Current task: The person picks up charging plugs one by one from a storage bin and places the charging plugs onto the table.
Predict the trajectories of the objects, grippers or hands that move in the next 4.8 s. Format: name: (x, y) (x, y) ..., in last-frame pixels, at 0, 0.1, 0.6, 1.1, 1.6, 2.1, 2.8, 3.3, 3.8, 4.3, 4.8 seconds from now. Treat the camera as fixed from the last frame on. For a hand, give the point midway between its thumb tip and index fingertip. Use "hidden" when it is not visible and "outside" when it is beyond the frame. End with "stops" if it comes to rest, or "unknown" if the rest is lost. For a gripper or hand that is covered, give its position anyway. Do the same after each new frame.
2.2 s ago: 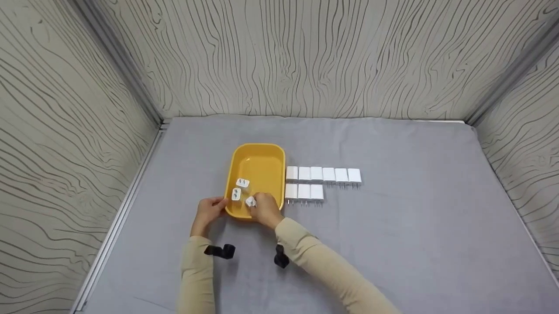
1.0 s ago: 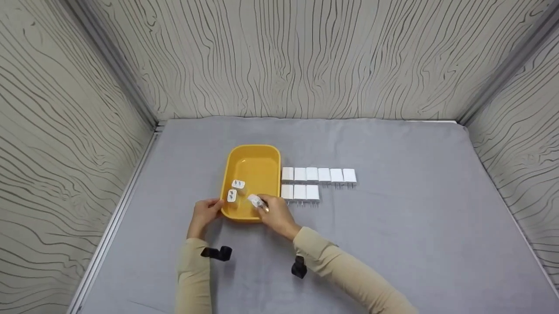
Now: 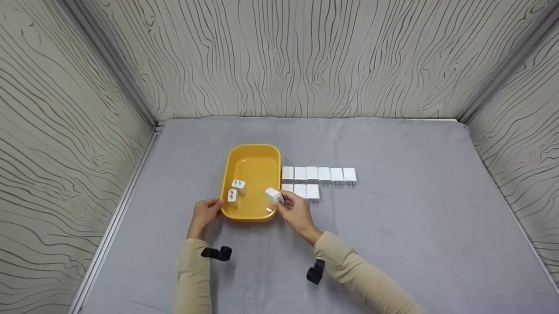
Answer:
white charging plug: (274, 195) (276, 195) (282, 194) (290, 199) (302, 200) (311, 203) (322, 197) (326, 195) (325, 193) stops
right hand: (282, 205) (284, 205) (290, 204) (299, 208) (308, 209) (318, 211) (329, 206) stops

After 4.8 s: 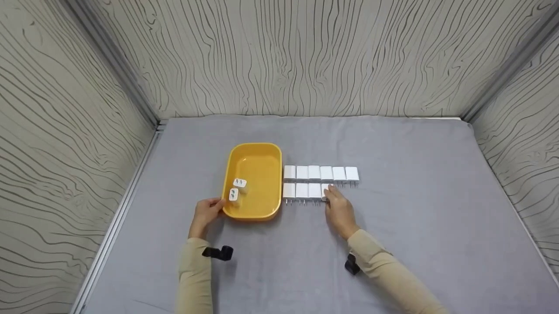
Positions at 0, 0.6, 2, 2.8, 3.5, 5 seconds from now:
right hand: (333, 203) (323, 210) (282, 215) (263, 202) (251, 192) (252, 196)

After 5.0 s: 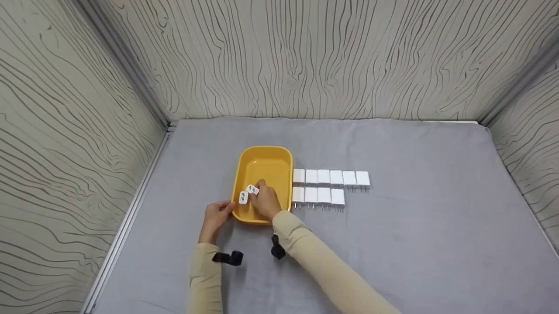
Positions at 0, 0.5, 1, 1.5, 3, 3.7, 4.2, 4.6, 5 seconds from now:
white charging plug: (252, 190) (257, 194) (260, 203) (259, 206) (280, 206) (293, 204) (305, 205) (315, 207) (321, 204)
right hand: (260, 200) (264, 207) (268, 218) (268, 219) (286, 216) (300, 214) (312, 216) (323, 218) (328, 216)

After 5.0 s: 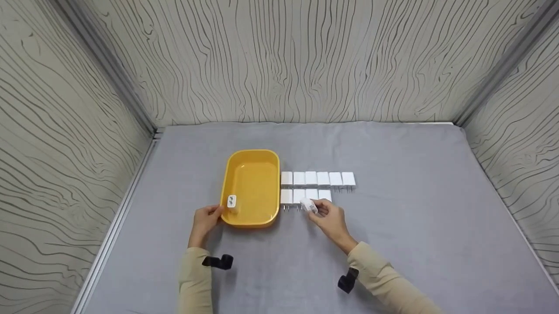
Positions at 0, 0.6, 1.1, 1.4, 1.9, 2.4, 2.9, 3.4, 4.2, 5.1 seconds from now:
white charging plug: (309, 205) (325, 206) (333, 204) (335, 204) (338, 203) (340, 204) (341, 200) (340, 199) (337, 198) (336, 196)
right hand: (316, 215) (330, 215) (338, 214) (340, 213) (344, 213) stops

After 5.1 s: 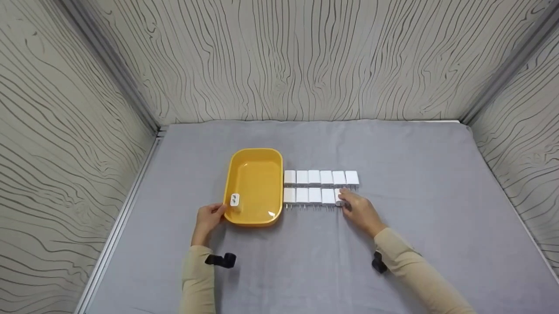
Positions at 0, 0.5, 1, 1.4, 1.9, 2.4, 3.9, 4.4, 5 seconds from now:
right hand: (349, 210) (345, 212) (340, 211) (328, 216) (310, 222) (295, 226) (260, 221) (250, 211) (241, 209)

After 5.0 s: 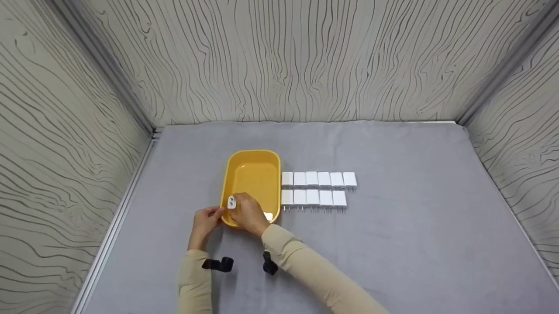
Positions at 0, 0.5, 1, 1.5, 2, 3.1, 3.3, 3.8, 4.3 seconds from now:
white charging plug: (231, 202) (231, 203) (235, 206) (238, 206) (243, 208) (246, 209) (248, 209) (254, 213) (262, 212)
right hand: (239, 212) (236, 211) (240, 215) (246, 217) (252, 221) (252, 217) (254, 216) (259, 222) (269, 222)

